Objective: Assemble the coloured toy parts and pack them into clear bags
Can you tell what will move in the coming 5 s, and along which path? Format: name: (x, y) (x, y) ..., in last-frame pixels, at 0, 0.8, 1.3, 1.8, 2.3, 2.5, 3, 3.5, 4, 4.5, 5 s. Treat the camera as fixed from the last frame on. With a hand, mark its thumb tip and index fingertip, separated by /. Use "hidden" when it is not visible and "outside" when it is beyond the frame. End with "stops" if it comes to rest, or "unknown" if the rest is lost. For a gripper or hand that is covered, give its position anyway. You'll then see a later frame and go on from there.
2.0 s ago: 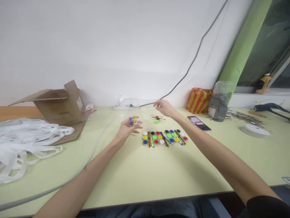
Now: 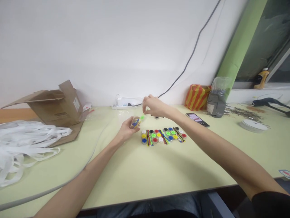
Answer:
green disc-and-stick toy: (142, 118) (138, 123) (135, 121) (138, 123) (137, 122) (136, 119) (139, 118) (138, 119) (140, 120) (140, 119) (143, 119)
black disc-and-stick toy: (157, 117) (157, 117) (158, 117) (148, 95) (135, 117) (132, 114) (132, 115) (132, 116) (133, 116) (132, 116) (135, 116)
left hand: (142, 129)/(140, 120) (143, 126)/(141, 119) (141, 126)/(137, 120) (143, 127)/(140, 121) (143, 125)/(139, 119) (141, 123)/(139, 117) (143, 123)/(142, 117) (143, 123)/(141, 118) (144, 123)/(142, 119) (143, 121)/(141, 118) (147, 133)/(146, 117)
right hand: (146, 113)/(145, 114) (137, 106)/(139, 109) (158, 116)/(157, 114) (156, 91)/(153, 94) (137, 103)/(135, 105) (147, 106)/(145, 105) (150, 126)/(150, 129) (152, 127)/(152, 129) (150, 125)/(151, 129) (151, 127)/(152, 130) (155, 121)/(156, 125)

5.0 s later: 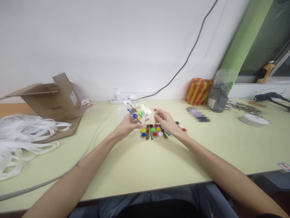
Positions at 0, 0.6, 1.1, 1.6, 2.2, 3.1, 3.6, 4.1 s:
clear plastic bag of toy parts: (140, 113) (142, 113) (133, 112) (131, 112) (133, 114) (147, 126) (149, 130) (150, 132)
green disc-and-stick toy: (142, 113) (143, 111) (137, 114) (134, 116) (135, 118) (146, 132) (150, 134) (151, 136)
black disc-and-stick toy: (134, 110) (135, 108) (129, 111) (130, 112) (131, 113) (141, 123) (142, 124) (142, 125)
red disc-and-stick toy: (155, 110) (155, 110) (155, 110) (154, 107) (139, 107) (147, 119) (150, 121) (151, 124)
left hand: (145, 127)/(145, 111) (145, 126)/(144, 109) (141, 118)/(136, 107) (139, 118)/(136, 113) (141, 119)/(138, 111) (144, 117)/(145, 122) (141, 114)/(145, 121) (141, 114)/(143, 113)
right hand: (154, 116)/(155, 119) (158, 114)/(158, 118) (159, 113)/(157, 111) (158, 109)/(158, 111) (143, 94)/(138, 99) (153, 112)/(154, 117) (157, 110)/(158, 115) (157, 115)/(154, 113)

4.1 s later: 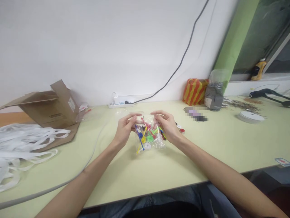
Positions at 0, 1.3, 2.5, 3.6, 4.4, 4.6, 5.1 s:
clear plastic bag of toy parts: (149, 134) (142, 137) (140, 141) (140, 123) (153, 111) stops
green disc-and-stick toy: (150, 139) (143, 142) (142, 145) (147, 127) hidden hidden hidden
red disc-and-stick toy: (148, 127) (145, 136) (144, 141) (150, 122) hidden hidden hidden
white plastic disc: (140, 128) (140, 128) (140, 128) (140, 128) (140, 128) (138, 127) (135, 124)
left hand: (139, 117)/(141, 116) (139, 118)/(136, 117) (139, 121)/(136, 121) (136, 116)/(132, 111) (126, 119)/(129, 117) (136, 126)/(140, 124) (138, 125)/(138, 123)
right hand: (155, 117)/(152, 115) (152, 120)/(150, 115) (155, 121)/(154, 123) (145, 110)/(145, 113) (154, 104)/(155, 102) (152, 112)/(150, 108) (148, 128)/(146, 130)

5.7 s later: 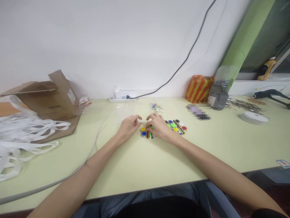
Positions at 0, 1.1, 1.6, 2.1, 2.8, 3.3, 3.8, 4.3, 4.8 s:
white plastic disc: (139, 121) (140, 120) (144, 120) (147, 122) (147, 121) (145, 120) (148, 116) (148, 116) (141, 118)
yellow plastic stick: (147, 133) (146, 122) (148, 115) (145, 120) (143, 122) (142, 120) (149, 115) (148, 116) (140, 118)
left hand: (141, 123)/(142, 121) (142, 122)/(143, 119) (147, 122)/(147, 119) (151, 124)/(151, 122) (151, 122)/(152, 122) (149, 120)/(147, 121) (138, 120)/(140, 117) (139, 127)/(142, 128) (145, 119)/(144, 120)
right hand: (146, 129)/(146, 130) (148, 124)/(147, 126) (156, 113)/(155, 115) (148, 118)/(152, 118) (148, 119)/(151, 120) (150, 121)/(149, 121) (153, 114)/(153, 116) (150, 114)/(152, 116) (144, 117)/(144, 119)

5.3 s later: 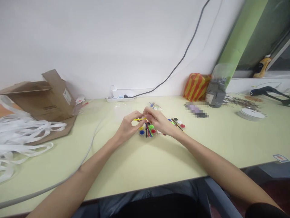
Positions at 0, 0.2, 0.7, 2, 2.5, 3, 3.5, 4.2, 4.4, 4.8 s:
white plastic disc: (142, 119) (140, 119) (139, 118) (137, 116) (138, 117) (139, 117) (137, 116) (147, 121) (148, 122) (146, 120)
yellow plastic stick: (141, 119) (141, 119) (147, 117) (144, 133) stops
white plastic stick: hidden hidden hidden hidden hidden (146, 130) (146, 125) (145, 119) stops
left hand: (146, 121)/(145, 121) (145, 121)/(141, 121) (145, 120)/(144, 120) (138, 117)/(137, 120) (139, 119)/(138, 120) (139, 119)/(138, 119) (140, 117)/(139, 117) (152, 124)/(150, 123) (152, 125)/(151, 123) (150, 122)/(148, 120)
right hand: (146, 117)/(145, 121) (142, 123)/(141, 121) (143, 120)/(146, 119) (147, 125)/(148, 127) (150, 129)/(147, 131) (150, 128)/(147, 130) (148, 122)/(148, 123) (148, 117)/(150, 118) stops

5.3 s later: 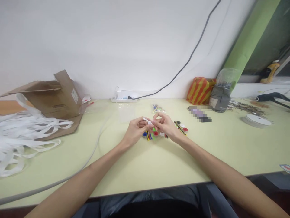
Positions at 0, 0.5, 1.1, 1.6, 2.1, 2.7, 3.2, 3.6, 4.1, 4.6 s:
yellow plastic stick: (148, 136) (148, 136) (148, 136) (148, 136) (148, 136) (144, 132) (144, 125) (149, 125) (151, 124) (150, 123)
yellow plastic disc: (145, 129) (145, 129) (145, 129) (145, 129) (141, 124) (140, 122) (141, 121) (146, 123) (150, 122) (149, 121)
left hand: (154, 126)/(153, 123) (154, 123)/(152, 122) (152, 122)/(150, 121) (144, 128)/(144, 127) (144, 127)/(143, 128) (140, 124)/(141, 124) (145, 123)/(143, 121) (153, 127)/(152, 124) (154, 125)/(156, 121) (151, 124)/(153, 119)
right hand: (151, 121)/(155, 121) (151, 120)/(153, 119) (150, 123)/(148, 122) (151, 116)/(151, 116) (147, 132)/(145, 132) (146, 131)/(145, 133) (147, 125)/(147, 125) (150, 123)/(149, 124) (153, 122)/(153, 123) (153, 123)/(153, 124)

